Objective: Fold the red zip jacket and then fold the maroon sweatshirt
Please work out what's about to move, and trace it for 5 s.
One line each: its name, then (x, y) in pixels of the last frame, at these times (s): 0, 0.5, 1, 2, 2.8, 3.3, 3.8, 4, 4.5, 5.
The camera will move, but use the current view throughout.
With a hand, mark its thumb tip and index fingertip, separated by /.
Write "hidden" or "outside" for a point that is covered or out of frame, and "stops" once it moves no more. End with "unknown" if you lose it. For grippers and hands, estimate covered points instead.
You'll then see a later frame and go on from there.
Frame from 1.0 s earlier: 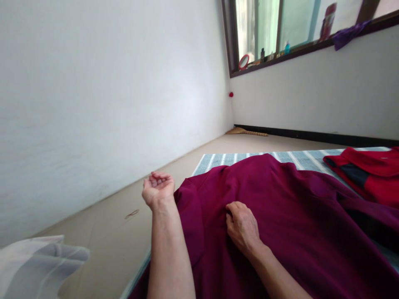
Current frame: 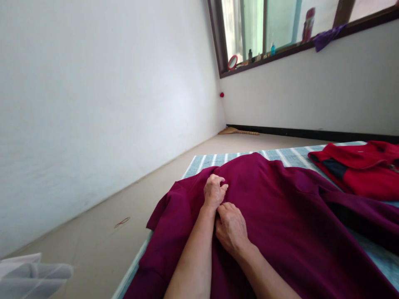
left hand: (226, 186)/(227, 182) (226, 186)/(226, 183) (226, 183)/(227, 185) (202, 168)/(206, 171) (126, 232)/(124, 229) (236, 165)/(239, 167) (251, 159)/(252, 157) (252, 158)/(252, 159) (251, 155)/(251, 159) (244, 152)/(246, 155)
right hand: (222, 218)/(216, 217) (222, 218)/(216, 216) (222, 217)/(216, 217) (220, 217)/(216, 220) (220, 216)/(217, 219) (218, 214)/(214, 214) (212, 209)/(210, 204) (212, 209)/(210, 204) unknown

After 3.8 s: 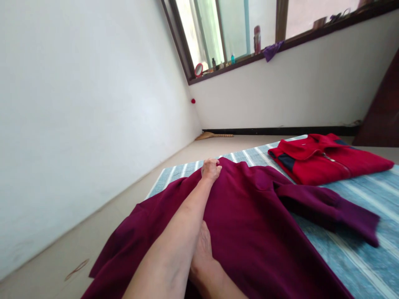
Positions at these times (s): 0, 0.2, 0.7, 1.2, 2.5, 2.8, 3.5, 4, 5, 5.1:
left hand: (220, 167)/(220, 165) (220, 166)/(221, 167) (219, 163)/(220, 166) (212, 161)/(215, 164) unknown

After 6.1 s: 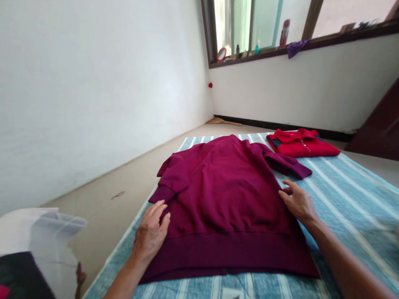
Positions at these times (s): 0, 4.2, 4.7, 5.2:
right hand: (280, 190)/(281, 182) (298, 224)/(302, 221) (296, 226)/(308, 237) (294, 227)/(302, 228)

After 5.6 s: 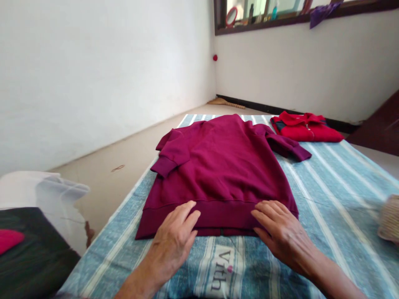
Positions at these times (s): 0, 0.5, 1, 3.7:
left hand: (190, 226)/(199, 215) (195, 233)/(204, 232) (192, 240)/(207, 227) (208, 224)/(215, 217)
right hand: (259, 223)/(252, 217) (268, 235)/(253, 233) (270, 237)/(255, 229) (283, 276)/(260, 252)

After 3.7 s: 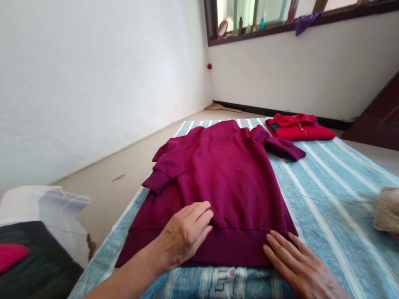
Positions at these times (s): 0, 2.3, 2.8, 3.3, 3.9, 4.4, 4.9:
maroon sweatshirt: (219, 179) hidden (218, 178) (215, 173) (212, 168) (211, 166) (208, 165)

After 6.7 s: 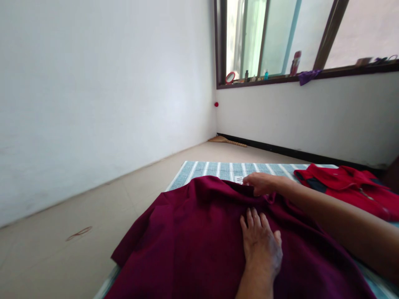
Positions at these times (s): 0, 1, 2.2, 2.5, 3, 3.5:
left hand: (278, 231)/(262, 215) (279, 230)/(262, 215) (280, 232)/(262, 214) (281, 232)/(262, 215) (269, 224)/(254, 204) (237, 202)/(240, 202)
right hand: (257, 193)/(246, 190) (242, 187)/(243, 193) (229, 172)/(236, 173) (229, 164)/(231, 167) (244, 178)/(233, 178) (243, 211)/(243, 211)

